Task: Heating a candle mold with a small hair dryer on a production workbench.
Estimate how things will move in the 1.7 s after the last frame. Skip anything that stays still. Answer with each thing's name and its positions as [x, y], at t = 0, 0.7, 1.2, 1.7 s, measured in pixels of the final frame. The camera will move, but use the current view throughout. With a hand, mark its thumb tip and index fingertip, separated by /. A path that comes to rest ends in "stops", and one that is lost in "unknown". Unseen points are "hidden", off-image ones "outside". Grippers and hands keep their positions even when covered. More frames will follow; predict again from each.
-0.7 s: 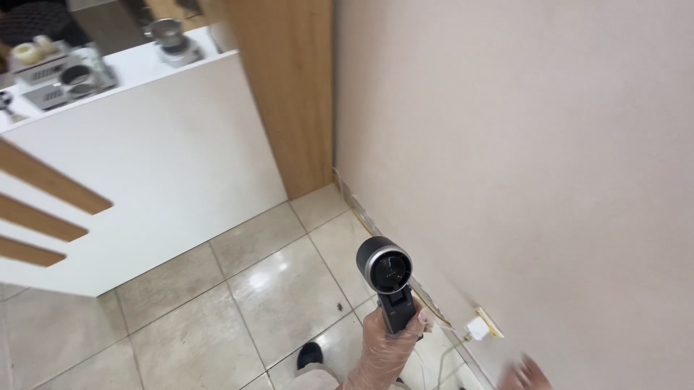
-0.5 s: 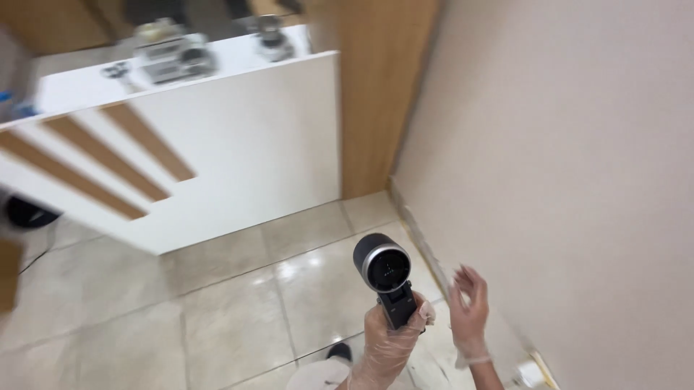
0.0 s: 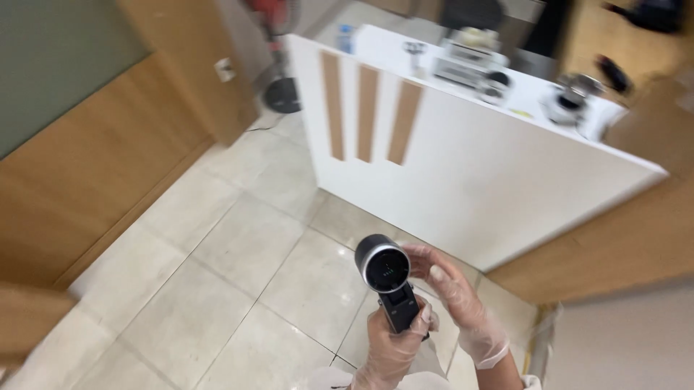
small black hair dryer: [387, 276] [230, 233] [170, 204] [190, 112]
left hand: [427, 308]/[425, 309] [279, 231]/[251, 235] [214, 194]/[191, 212] unknown
right hand: [437, 269]/[405, 248] [240, 229]/[233, 258] [185, 199]/[184, 227] [197, 114]/[192, 133]

